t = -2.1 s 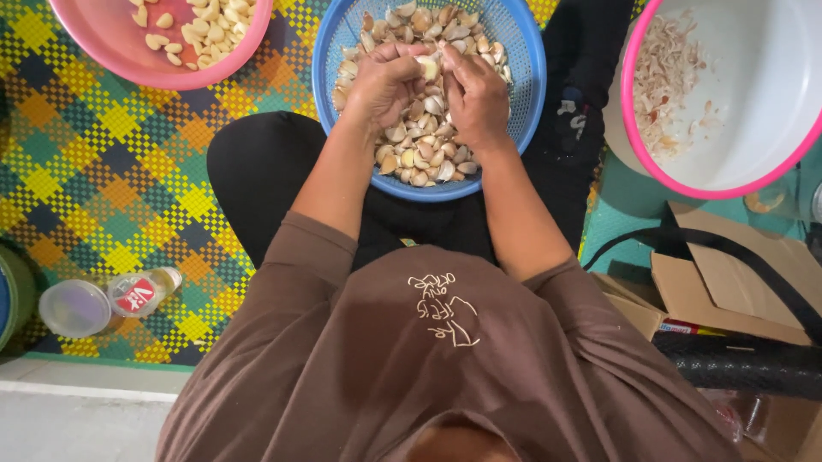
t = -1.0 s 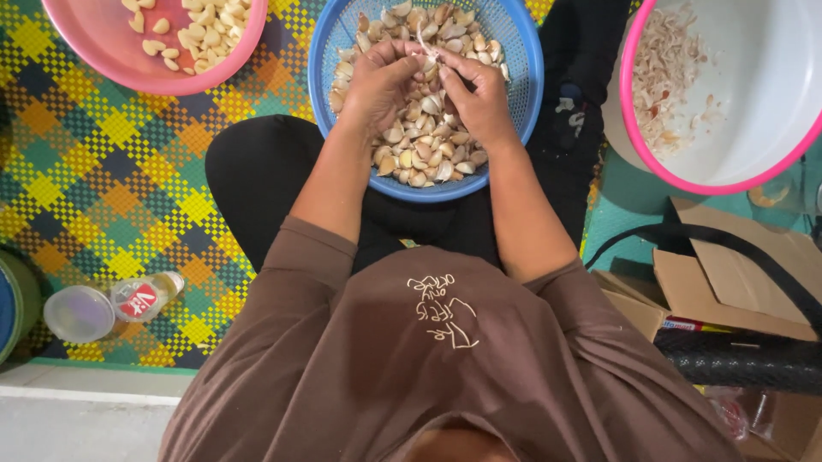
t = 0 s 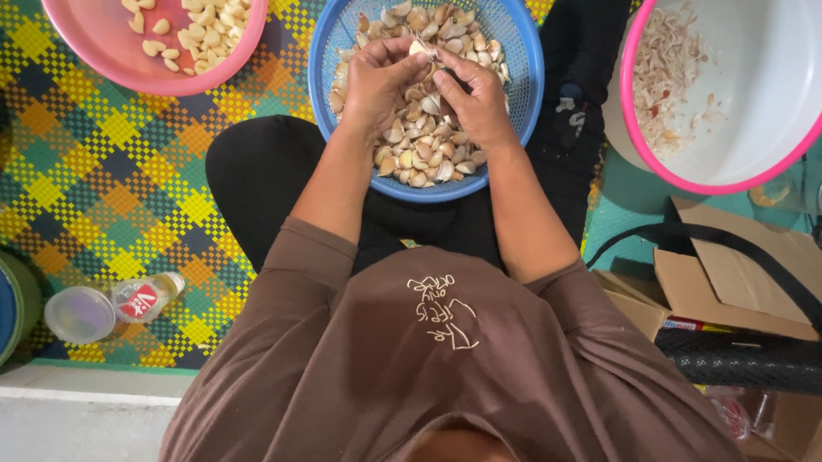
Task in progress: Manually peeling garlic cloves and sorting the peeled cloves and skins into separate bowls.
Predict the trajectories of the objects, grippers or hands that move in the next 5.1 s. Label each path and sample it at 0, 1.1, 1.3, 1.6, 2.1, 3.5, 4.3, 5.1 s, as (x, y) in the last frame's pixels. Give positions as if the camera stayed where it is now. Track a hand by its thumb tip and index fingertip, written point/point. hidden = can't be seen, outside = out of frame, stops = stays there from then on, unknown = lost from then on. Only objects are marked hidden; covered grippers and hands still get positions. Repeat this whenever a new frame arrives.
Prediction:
small blue-handled knife: (459, 81) (450, 102) (449, 102) (449, 102) (471, 87) (455, 92) (459, 89) (447, 98)
left hand: (417, 58)/(413, 44) (412, 56)/(414, 38) (412, 54)/(418, 35) (419, 59)/(416, 37) (422, 64)/(416, 32) (428, 65)/(429, 51) (427, 67)/(428, 53) (422, 72)/(425, 59)
right hand: (437, 80)/(432, 51) (448, 72)/(436, 54) (446, 74)/(435, 55) (441, 76)/(433, 55) (470, 56)/(469, 37) (447, 65)/(444, 41) (439, 77)/(434, 47) (438, 74)/(432, 51)

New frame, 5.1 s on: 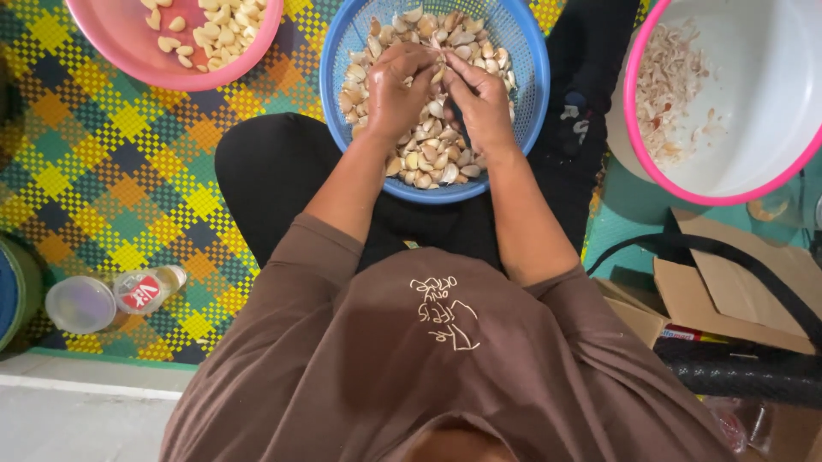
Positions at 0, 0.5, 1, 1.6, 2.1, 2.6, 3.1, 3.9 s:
garlic clove: (437, 64) (436, 60) (439, 53) (419, 35) (432, 37) stops
small blue-handled knife: (455, 100) (453, 98) (462, 96) (471, 92) (468, 96) (581, 76) (715, 97) (716, 99)
papery garlic skin: hidden hidden hidden (457, 36) (454, 38) (584, 51) (713, 64) hidden
left hand: (430, 73)/(434, 60) (436, 71)/(437, 58) (434, 62)/(438, 47) (421, 41)/(422, 25) (425, 48)/(428, 31) (424, 54)/(426, 27) (413, 41)/(422, 21) (425, 57)/(420, 14)
right hand: (447, 75)/(442, 53) (446, 69)/(444, 48) (460, 66)/(457, 44) (470, 64)/(470, 43) (466, 63)/(462, 43) (602, 39)/(600, 27) (721, 69)/(699, 87) (715, 84)/(730, 81)

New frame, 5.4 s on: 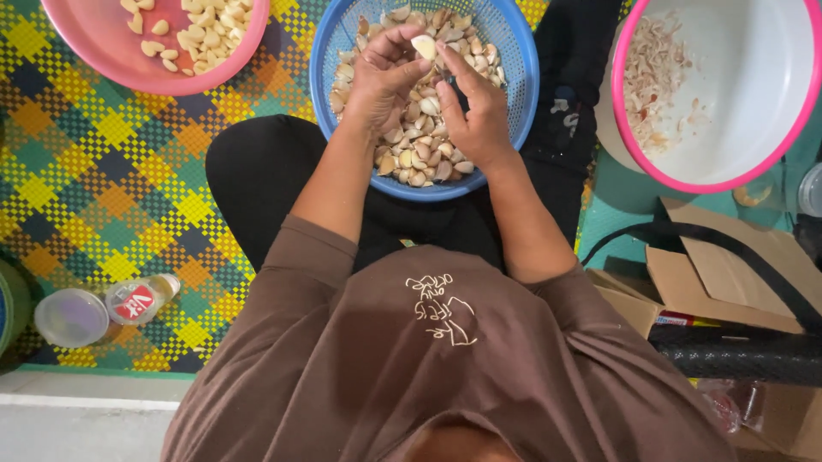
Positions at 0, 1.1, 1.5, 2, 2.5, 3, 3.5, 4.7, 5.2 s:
garlic clove: (424, 47) (423, 52) (423, 53) (428, 61) (429, 61) (431, 65) (432, 67) stops
small blue-handled knife: (457, 92) (455, 95) (455, 96) (471, 85) (467, 86) (462, 94) (464, 93) (467, 111) (464, 112)
left hand: (425, 67)/(417, 31) (422, 67)/(416, 38) (419, 66)/(418, 41) (422, 70)/(425, 40) (424, 70)/(421, 37) (423, 74)/(425, 57) stops
right hand: (439, 86)/(441, 48) (433, 90)/(433, 52) (433, 87)/(433, 55) (449, 75)/(449, 47) (445, 85)/(450, 42) (440, 92)/(437, 57) (441, 90)/(438, 60) (459, 77)/(451, 57) (450, 83)/(445, 59)

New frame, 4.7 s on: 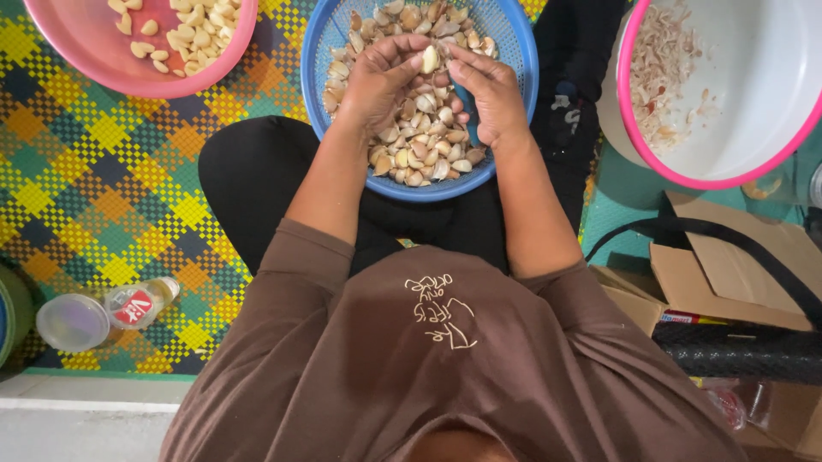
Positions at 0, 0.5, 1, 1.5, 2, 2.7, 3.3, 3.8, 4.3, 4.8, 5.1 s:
garlic clove: (430, 59) (430, 62) (428, 58) (428, 58) (426, 52) (419, 44) stops
small blue-handled knife: (466, 101) (463, 103) (460, 106) (456, 103) (455, 100) (456, 83) (516, 76) (715, 85) (706, 86) (711, 91) (634, 92)
left hand: (419, 62)/(423, 41) (417, 59)/(421, 44) (416, 54)/(417, 46) (416, 55)/(414, 49) (415, 56)/(416, 32) (411, 55)/(408, 28) (412, 57)/(411, 31) (419, 50)/(418, 25) stops
right hand: (457, 67)/(449, 45) (448, 73)/(443, 47) (442, 81)/(436, 52) (443, 71)/(436, 52) (450, 70)/(440, 49) (431, 85)/(430, 46) (518, 43)/(521, 9) (713, 62)/(697, 89) (699, 77)/(700, 73) (704, 78)/(713, 74) (678, 61)/(696, 27)

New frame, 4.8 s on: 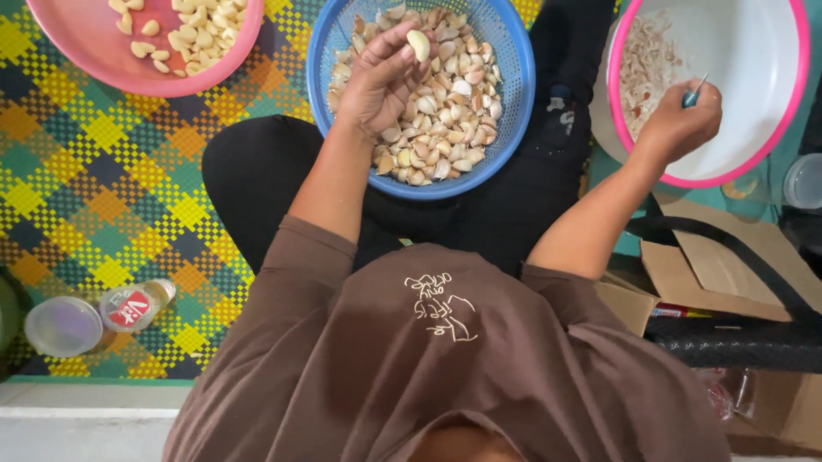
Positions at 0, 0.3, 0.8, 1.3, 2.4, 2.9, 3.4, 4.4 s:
garlic clove: (419, 45) (420, 46) (422, 50) (426, 55) (424, 59) stops
small blue-handled knife: (691, 98) (620, 97) (462, 97) (456, 96) (457, 94) (451, 96) (469, 84) (456, 94)
left hand: (408, 54)/(412, 25) (408, 53)/(412, 24) (410, 58)/(413, 28) (413, 63)/(420, 38) (411, 65)/(416, 43) stops
right hand: (684, 86)/(692, 82) (660, 69)/(676, 37) (440, 82)/(439, 55) (430, 85)/(432, 53) (432, 87)/(431, 59) (431, 78)/(429, 59) (446, 71)/(444, 48) (431, 82)/(428, 59)

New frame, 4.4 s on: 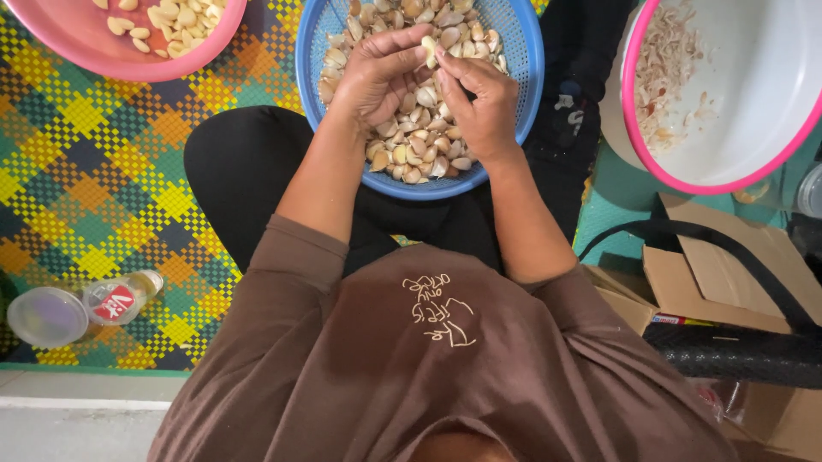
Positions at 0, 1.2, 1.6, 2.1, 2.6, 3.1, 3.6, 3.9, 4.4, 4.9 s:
small blue-handled knife: (464, 89) (466, 95) (460, 95) (458, 95) (467, 87) (464, 91) (473, 85) (485, 80) (466, 92) (461, 95)
right hand: (437, 74)/(436, 50) (435, 85)/(433, 57) (432, 83)/(431, 59) (432, 78)/(431, 55) (440, 82)/(436, 55) (436, 82)/(435, 59) (446, 76)/(444, 54) (457, 70)/(454, 48) (437, 90)/(437, 57) (434, 82)/(434, 55)

